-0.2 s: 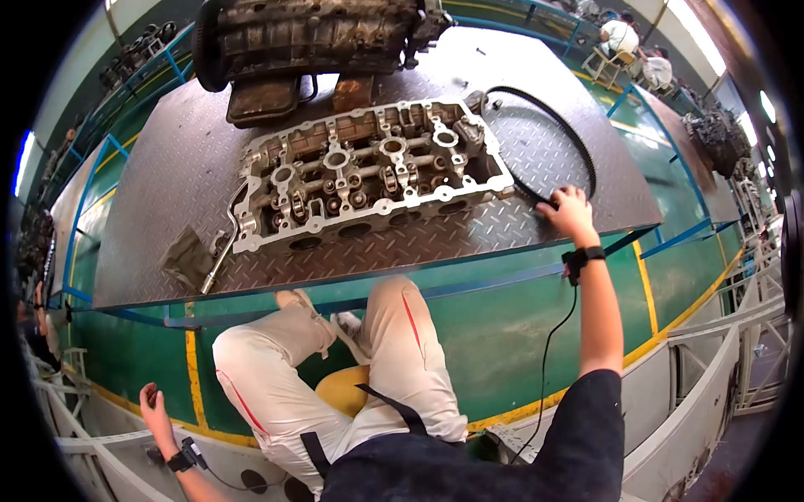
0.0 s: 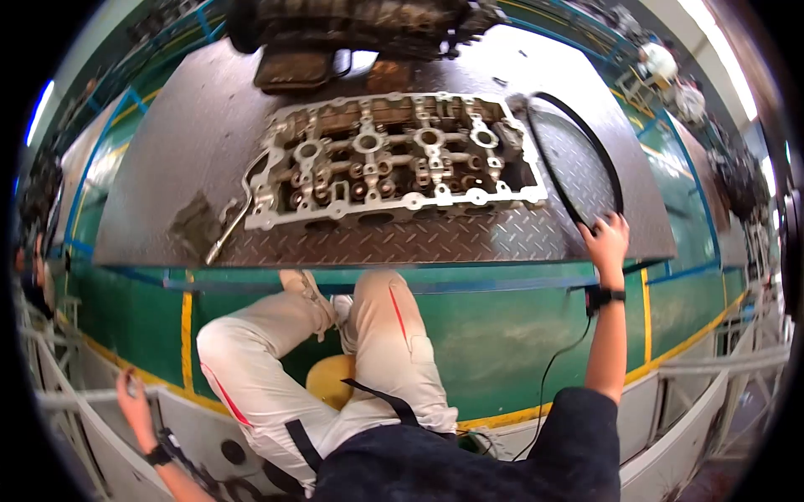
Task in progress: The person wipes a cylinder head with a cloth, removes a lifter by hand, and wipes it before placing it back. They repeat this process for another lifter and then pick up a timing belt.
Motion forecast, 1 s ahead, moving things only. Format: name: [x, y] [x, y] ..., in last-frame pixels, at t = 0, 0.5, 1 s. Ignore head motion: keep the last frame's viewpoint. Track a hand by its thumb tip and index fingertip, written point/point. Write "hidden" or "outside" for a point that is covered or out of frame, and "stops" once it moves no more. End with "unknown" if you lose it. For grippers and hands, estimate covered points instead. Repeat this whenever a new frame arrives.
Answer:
black rubber timing belt: [574, 161] [587, 180] [593, 184]
left hand: [135, 380]/[130, 369] [129, 405]/[124, 395] [142, 413]/[138, 405]
right hand: [582, 227]/[596, 230] [597, 239]/[624, 232] [619, 253]/[641, 247]

